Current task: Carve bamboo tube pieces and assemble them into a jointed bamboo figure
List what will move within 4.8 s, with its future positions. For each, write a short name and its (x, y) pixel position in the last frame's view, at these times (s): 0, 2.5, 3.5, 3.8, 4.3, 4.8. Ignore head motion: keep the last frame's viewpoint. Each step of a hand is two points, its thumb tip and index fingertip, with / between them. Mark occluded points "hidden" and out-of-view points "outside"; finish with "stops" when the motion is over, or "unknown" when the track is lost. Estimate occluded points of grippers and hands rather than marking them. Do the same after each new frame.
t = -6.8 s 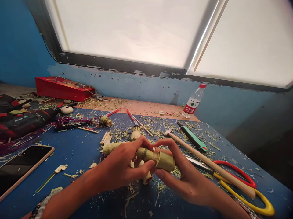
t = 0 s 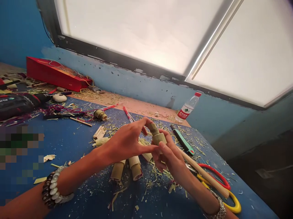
left hand: (158, 147)/(153, 131) (159, 145)/(155, 136) (158, 145)/(152, 130) (158, 147)/(151, 130) (152, 135)/(149, 130) (152, 138)/(152, 133)

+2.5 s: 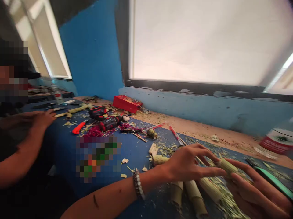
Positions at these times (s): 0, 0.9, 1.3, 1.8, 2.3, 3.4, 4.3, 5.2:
short jointed bamboo limb piece: (231, 170) (225, 168) (226, 170) (219, 164) (222, 168) (224, 166) (226, 169) (231, 178)
left hand: (231, 179)/(221, 166) (229, 179)/(214, 157) (231, 182)/(212, 157) (217, 163)/(210, 156) (218, 167)/(215, 161) (232, 181)/(215, 154) (226, 171)/(219, 152) (231, 175)/(235, 168)

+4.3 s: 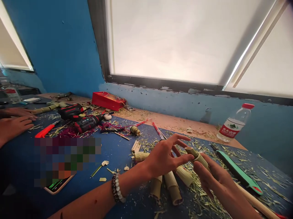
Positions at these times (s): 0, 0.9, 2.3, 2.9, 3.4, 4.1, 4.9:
short jointed bamboo limb piece: (198, 158) (200, 165) (205, 165) (196, 161) (189, 158) stops
thin bamboo stick: hidden hidden (171, 147) hidden hidden (188, 148) (197, 149)
left hand: (197, 160)/(192, 144) (201, 164)/(204, 157) (170, 125)/(171, 131) (151, 114)/(148, 118) (129, 113)/(132, 112) (156, 132)/(160, 133) (163, 139)/(163, 138)
right hand: (192, 162)/(189, 161) (187, 165)/(194, 167) (190, 159)/(196, 159) (173, 144)/(173, 146) (181, 132)/(184, 134) (217, 142)/(209, 143) (227, 148)/(217, 150)

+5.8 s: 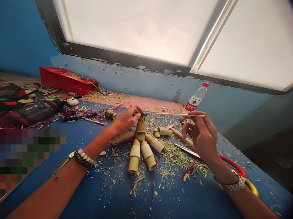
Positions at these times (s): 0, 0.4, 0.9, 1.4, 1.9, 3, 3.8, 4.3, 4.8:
thin bamboo stick: (175, 115) (173, 114) (174, 114) (183, 101) hidden (147, 78) (158, 81) (150, 87) (146, 89)
left hand: (140, 114)/(142, 114) (141, 114)/(143, 108) (145, 117)/(143, 107) (149, 126)/(149, 107) (150, 131)/(153, 110) (149, 124)/(148, 109) (150, 123)/(147, 108) (149, 120)/(146, 106) (148, 121)/(146, 106)
right hand: (197, 115)/(190, 116) (195, 116)/(188, 117) (197, 116)/(190, 117) (216, 92)/(206, 98) (214, 47)/(198, 74) (153, 70)/(151, 84) (150, 76)/(159, 89) (144, 85)/(148, 96) (144, 89)/(141, 97)

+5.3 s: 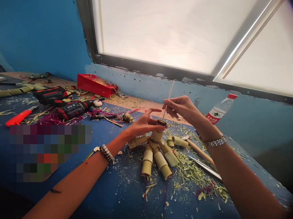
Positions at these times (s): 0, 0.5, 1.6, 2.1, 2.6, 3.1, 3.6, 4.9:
thin bamboo stick: (168, 101) (161, 105) (153, 113) (156, 108) (156, 106) (157, 102) (158, 103) (214, 144)
left hand: (166, 129)/(162, 112) (164, 125)/(161, 119) (157, 126)/(155, 124) (159, 125)/(159, 123) (161, 124)/(159, 124) (161, 125)/(159, 122) (162, 125)/(160, 123) (150, 125)/(151, 125)
right hand: (162, 100)/(163, 111) (159, 101)/(158, 110) (149, 119)/(158, 123) (151, 111)/(157, 118) (151, 110)/(157, 117) (153, 107)/(156, 113) (151, 109)/(155, 116) (179, 134)/(168, 138)

